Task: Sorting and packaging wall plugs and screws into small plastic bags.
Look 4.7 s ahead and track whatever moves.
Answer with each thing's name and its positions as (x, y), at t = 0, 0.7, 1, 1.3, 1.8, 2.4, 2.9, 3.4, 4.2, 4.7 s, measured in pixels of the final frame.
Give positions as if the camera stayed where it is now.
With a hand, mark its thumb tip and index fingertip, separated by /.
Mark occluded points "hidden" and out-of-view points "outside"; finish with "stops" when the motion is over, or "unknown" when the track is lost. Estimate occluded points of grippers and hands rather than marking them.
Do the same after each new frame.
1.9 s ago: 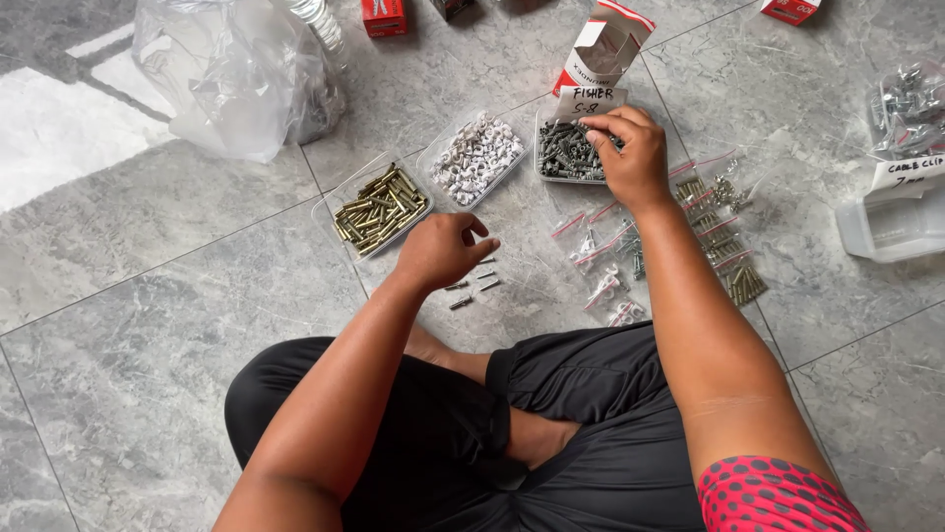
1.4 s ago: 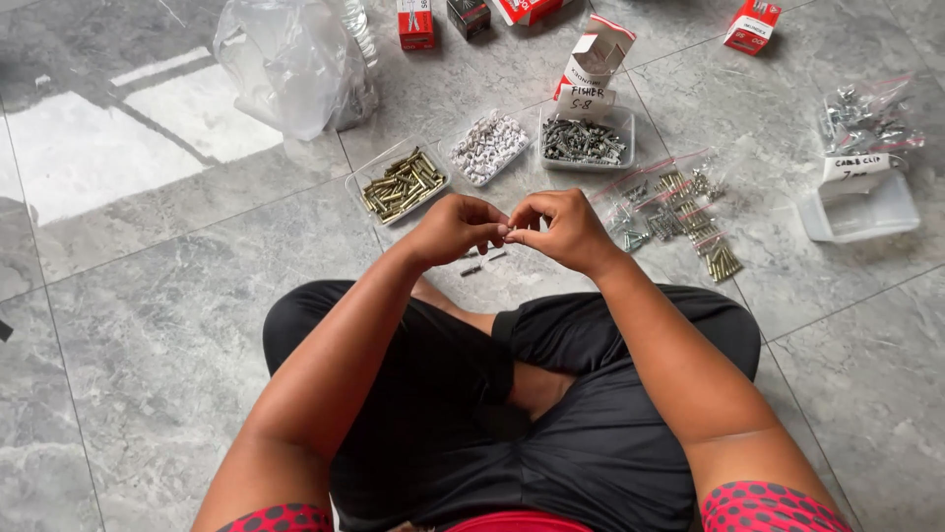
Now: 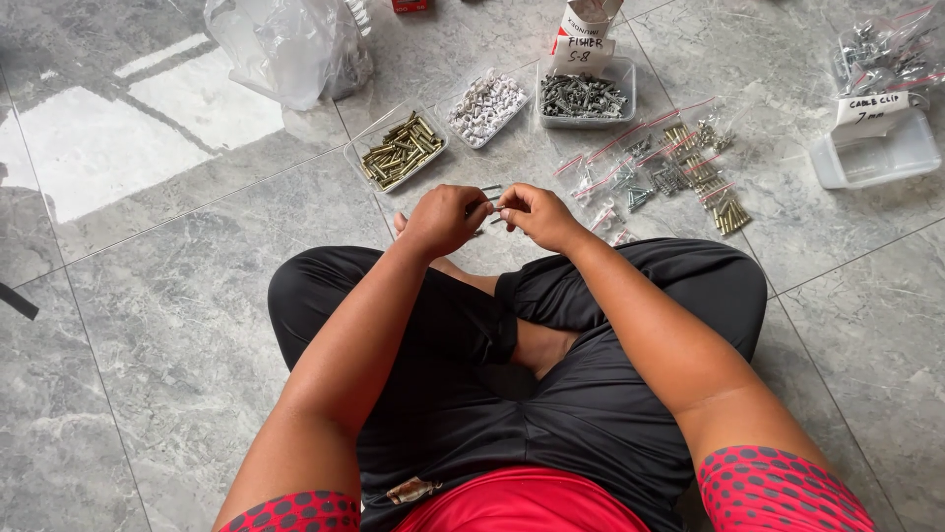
silver screw: (495, 205) (494, 205) (494, 203) (494, 205) (493, 201) (492, 209) (495, 186) (497, 164) (493, 163) (488, 166)
grey wall plug: (487, 207) (488, 205) (486, 203) (487, 205) hidden hidden hidden hidden hidden (467, 163)
left hand: (485, 208)/(482, 213) (487, 206)/(481, 209) (486, 207)/(481, 207) (485, 203)/(480, 213) (488, 208)/(483, 209) (483, 207)/(480, 224) (484, 211)/(480, 221) (467, 166)/(467, 173) (454, 176)/(459, 177) (455, 175)/(461, 179)
right hand: (499, 212)/(499, 210) (499, 198)/(498, 214) (501, 189)/(495, 210) (496, 215)/(493, 203) (497, 199)/(493, 207) (494, 216)/(493, 213) (494, 214)/(493, 220) (508, 168)/(506, 163) (498, 169)/(494, 159) (495, 168)/(495, 164)

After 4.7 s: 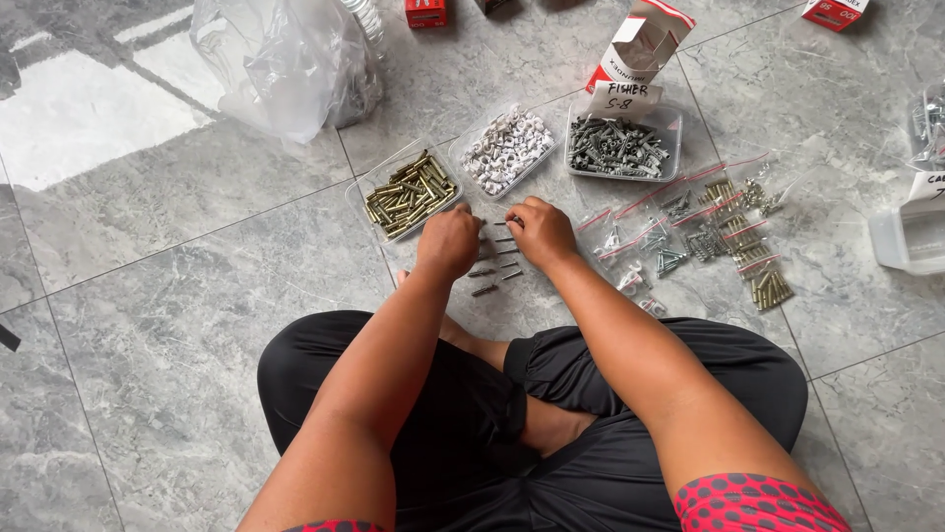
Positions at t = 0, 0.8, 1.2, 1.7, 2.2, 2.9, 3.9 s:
left hand: (466, 235)/(472, 238) (487, 227)/(483, 230) (500, 221)/(492, 225) (505, 216)/(496, 219) stops
right hand: (511, 225)/(511, 222) (595, 132)/(593, 135) (585, 153)/(582, 128) (629, 143)/(623, 129) (605, 152)/(594, 145) (606, 156)/(608, 138) (614, 146)/(616, 136)

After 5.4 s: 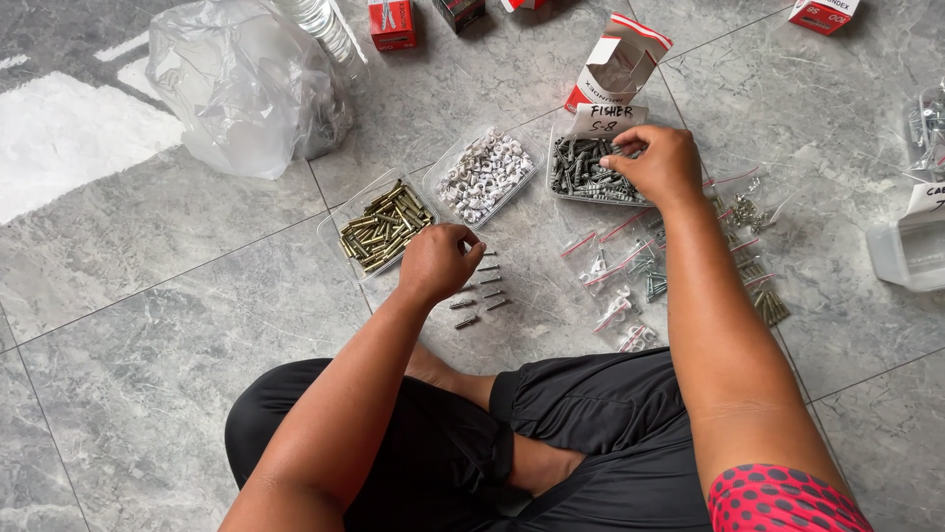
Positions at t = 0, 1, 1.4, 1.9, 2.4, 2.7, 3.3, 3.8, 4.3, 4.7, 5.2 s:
handful of grey wall plugs: hidden (609, 156) (634, 142) (633, 143) (630, 141) (631, 143) hidden hidden hidden hidden hidden
silver screw: hidden hidden hidden hidden hidden hidden hidden hidden hidden (569, 154) (463, 334)
grey wall plug: hidden hidden hidden hidden hidden hidden hidden hidden hidden (574, 155) (468, 341)
left hand: (481, 249)/(475, 252) (480, 250)/(474, 252) (471, 251)/(478, 234) (472, 259)/(488, 238) (477, 254)/(487, 239) (477, 254)/(485, 238) (467, 250)/(487, 240) (476, 259)/(488, 240) (480, 251)/(485, 237) (483, 246)/(482, 234) (488, 357)/(466, 336)
right hand: (610, 162)/(617, 144) (607, 174)/(605, 147) (622, 154)/(617, 131) (612, 158)/(617, 131) (614, 156)/(611, 123) (613, 161)/(611, 131) (622, 158)/(612, 140) (629, 148)/(615, 133) (614, 158)/(609, 146) (562, 163)/(561, 153) (464, 331)/(459, 321)

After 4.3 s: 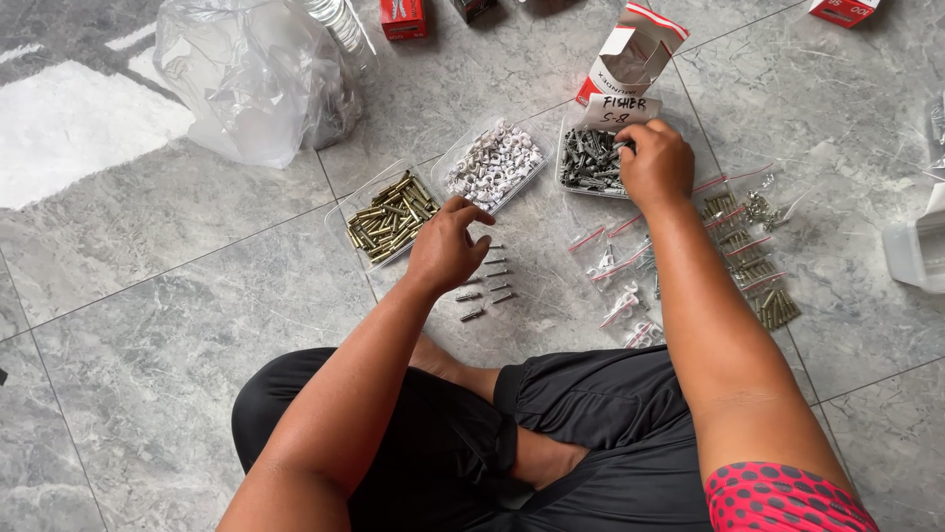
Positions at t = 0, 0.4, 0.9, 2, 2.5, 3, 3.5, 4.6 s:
silver screw: hidden (580, 150) (468, 336) (462, 339) (461, 334) (475, 316) (506, 244) (512, 244)
grey wall plug: hidden (585, 148) (474, 334) (463, 338) (461, 334) (463, 303) (431, 270) hidden
left hand: (487, 244)/(493, 230) (490, 239)/(490, 226) (494, 350)/(472, 328) (459, 314)/(475, 310) (462, 309)/(478, 306) (474, 330)/(478, 295) (435, 280)/(442, 271) (424, 273)/(427, 277)
right hand: (625, 152)/(620, 140) (573, 155)/(572, 145) (470, 323)/(465, 314) (460, 333)/(459, 326) (458, 336)/(457, 326) (478, 307)/(474, 294) (518, 251)/(492, 230) (522, 246)/(510, 245)

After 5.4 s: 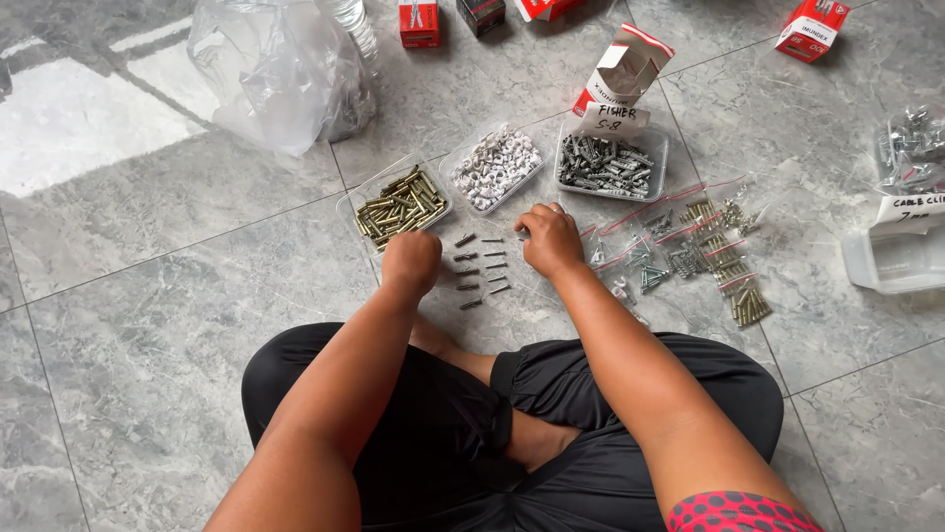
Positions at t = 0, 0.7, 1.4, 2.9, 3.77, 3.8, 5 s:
left hand: (422, 257)/(426, 266) (426, 254)/(428, 263) (475, 244)/(455, 253) (469, 223)/(460, 226) stops
right hand: (529, 241)/(520, 233) (525, 240)/(522, 237) (517, 227)/(514, 225) (595, 172)/(593, 165) (601, 160)/(603, 142) (601, 160)/(603, 143) (605, 163)/(605, 160)

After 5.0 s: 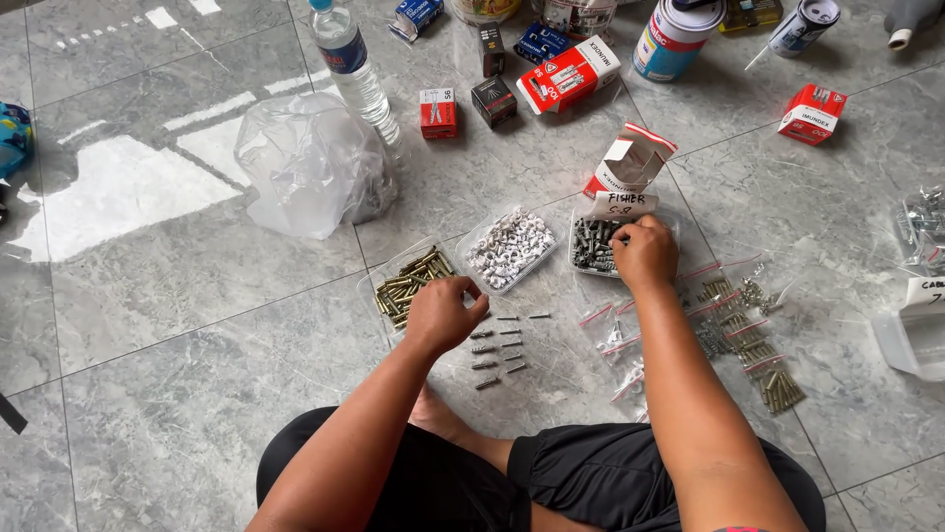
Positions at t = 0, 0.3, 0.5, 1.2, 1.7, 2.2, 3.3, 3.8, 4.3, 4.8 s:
silver screw: hidden hidden (618, 242) (598, 261) (521, 361) (521, 342) (507, 358) (510, 352) (559, 319) (547, 332)
grey wall plug: hidden hidden (624, 242) (607, 262) (513, 361) (509, 343) (494, 342) (466, 320) (450, 329) (450, 330)
left hand: (487, 303)/(478, 307) (489, 302)/(480, 306) (488, 301)/(480, 306) (496, 310)/(492, 305) (516, 375)/(518, 362) (508, 351)/(508, 340) (490, 351)/(497, 338) (489, 331)/(481, 305) (447, 328)/(449, 320) (440, 347)/(441, 346)
right hand: (618, 243)/(618, 241) (620, 241)/(619, 240) (617, 243)/(617, 241) (590, 259)/(592, 256) (523, 352)/(526, 351) (537, 321)/(540, 322) (493, 365)/(491, 355) (504, 362)/(488, 339) (555, 332)/(548, 313) (547, 340)/(543, 337)

